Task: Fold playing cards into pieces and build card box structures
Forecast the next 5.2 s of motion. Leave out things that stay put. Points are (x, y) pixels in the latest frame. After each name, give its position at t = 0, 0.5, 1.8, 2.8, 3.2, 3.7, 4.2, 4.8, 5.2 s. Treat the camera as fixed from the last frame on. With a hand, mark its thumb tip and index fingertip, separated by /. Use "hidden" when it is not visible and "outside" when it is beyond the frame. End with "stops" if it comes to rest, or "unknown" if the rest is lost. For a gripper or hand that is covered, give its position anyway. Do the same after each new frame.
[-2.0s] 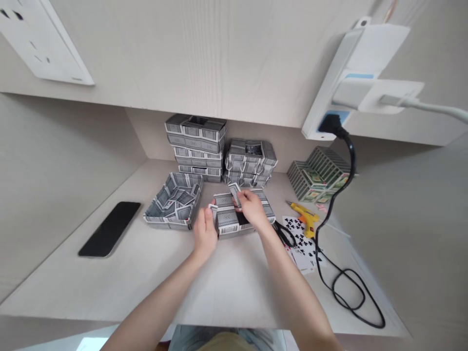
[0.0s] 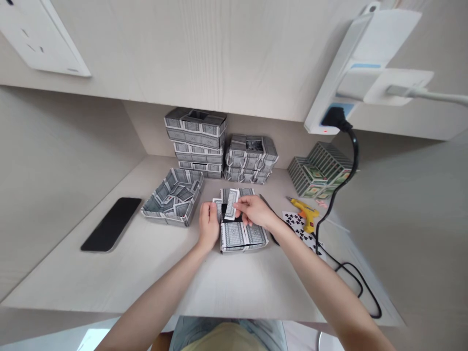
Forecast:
folded gray playing card: (232, 204) (231, 210) (229, 213) (226, 214) (226, 212) hidden hidden hidden hidden
folded gray playing card: (217, 208) (218, 207) (218, 207) (218, 207) (216, 207) (240, 204) (262, 203) (256, 210) (254, 209)
left hand: (214, 206)/(216, 211) (214, 205)/(217, 208) (214, 203)/(217, 208) (215, 204)/(218, 209) (211, 204)/(214, 205) (240, 194)/(238, 201) (246, 187)/(246, 203) (222, 197)/(224, 188) (225, 198)/(224, 189)
right hand: (230, 206)/(237, 213) (229, 213)/(240, 221) (231, 216)/(236, 219) (228, 208)/(234, 215) (254, 193)/(253, 199) (269, 206)/(264, 206) (271, 217)/(266, 204) (270, 229)/(259, 221) (263, 219)/(253, 215)

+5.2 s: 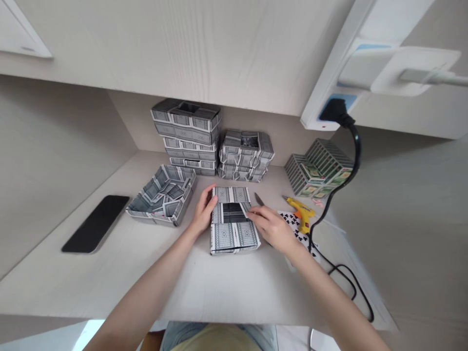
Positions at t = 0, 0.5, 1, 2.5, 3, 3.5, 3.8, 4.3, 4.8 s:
folded gray playing card: (246, 210) (245, 209) (246, 208) (240, 206) stops
left hand: (216, 198)/(216, 188) (216, 196)/(220, 187) (238, 208)/(248, 190) (237, 210)/(239, 211) (235, 210)/(237, 212) unknown
right hand: (255, 221)/(245, 217) (250, 219)/(245, 214) (255, 214)/(251, 212) (253, 203)/(249, 197) (260, 198)/(251, 198) stops

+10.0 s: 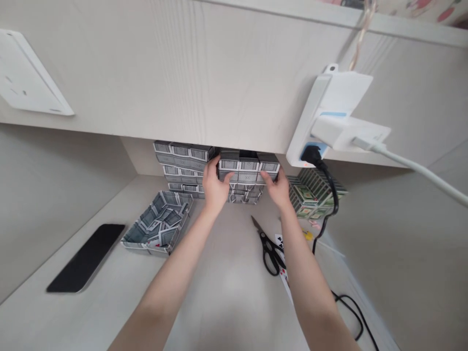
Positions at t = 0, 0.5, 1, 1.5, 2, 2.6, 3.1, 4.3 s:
open gray card tray: (159, 223) (159, 223) (159, 223) (159, 223) (159, 223) (159, 223) (160, 223) (193, 216)
left hand: (232, 174)/(219, 156) (229, 166)/(221, 151) (220, 181)/(212, 166) (228, 187)/(214, 169) (234, 240)/(233, 223) (233, 249)/(236, 237) (184, 229)/(185, 218) (195, 238)/(199, 233)
right hand: (264, 174)/(271, 163) (260, 167)/(269, 156) (259, 172)/(269, 161) (260, 173)/(266, 165) (262, 209)/(265, 202) (256, 236)/(255, 223) (261, 238)/(254, 224) (260, 233)/(261, 217)

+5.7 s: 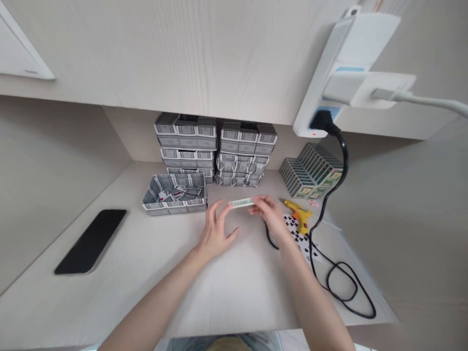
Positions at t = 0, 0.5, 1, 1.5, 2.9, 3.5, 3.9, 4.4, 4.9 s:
green pack of playing cards: (241, 203) (230, 221) (231, 222) (230, 214) (230, 219) (228, 219) (228, 221) (226, 220) (231, 221)
left hand: (236, 228)/(232, 207) (231, 218)/(231, 213) (232, 221)/(231, 214) (230, 219)/(232, 210) (230, 221)/(234, 217) (229, 221)/(232, 219) (230, 223)/(230, 216) (232, 222)/(230, 216) (234, 224)/(234, 221)
right hand: (256, 199)/(256, 199) (243, 212)/(237, 214) (239, 216)/(236, 212) (239, 218)/(234, 209) (238, 219)/(235, 214) (236, 220)/(234, 216) (236, 222)/(233, 219) (235, 221)/(233, 220) (239, 216)/(238, 218)

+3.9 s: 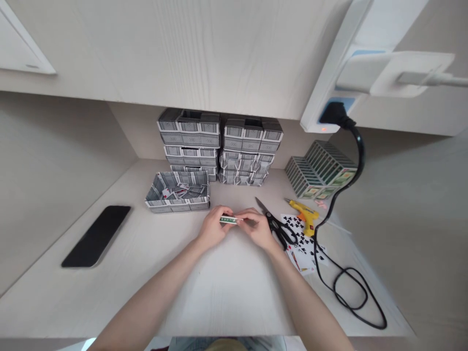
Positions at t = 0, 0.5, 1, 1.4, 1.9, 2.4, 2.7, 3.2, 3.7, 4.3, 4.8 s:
left hand: (232, 222)/(232, 215) (234, 221)/(232, 215) (236, 223)/(236, 221) (234, 227)/(238, 225) (232, 229)/(237, 226) (233, 220)/(230, 214) (234, 221)/(232, 213) (235, 221)/(234, 213) (235, 222)/(234, 214) (234, 218)/(232, 216) (232, 215)/(230, 214)
right hand: (238, 222)/(235, 218) (237, 221)/(235, 219) (242, 215)/(241, 218) (247, 209)/(247, 213) (254, 206)/(255, 209) (247, 209)/(245, 213) (247, 209)/(246, 220) (250, 208)/(245, 211) (244, 212)/(239, 213) (238, 218)/(241, 218) (242, 213)/(243, 219)

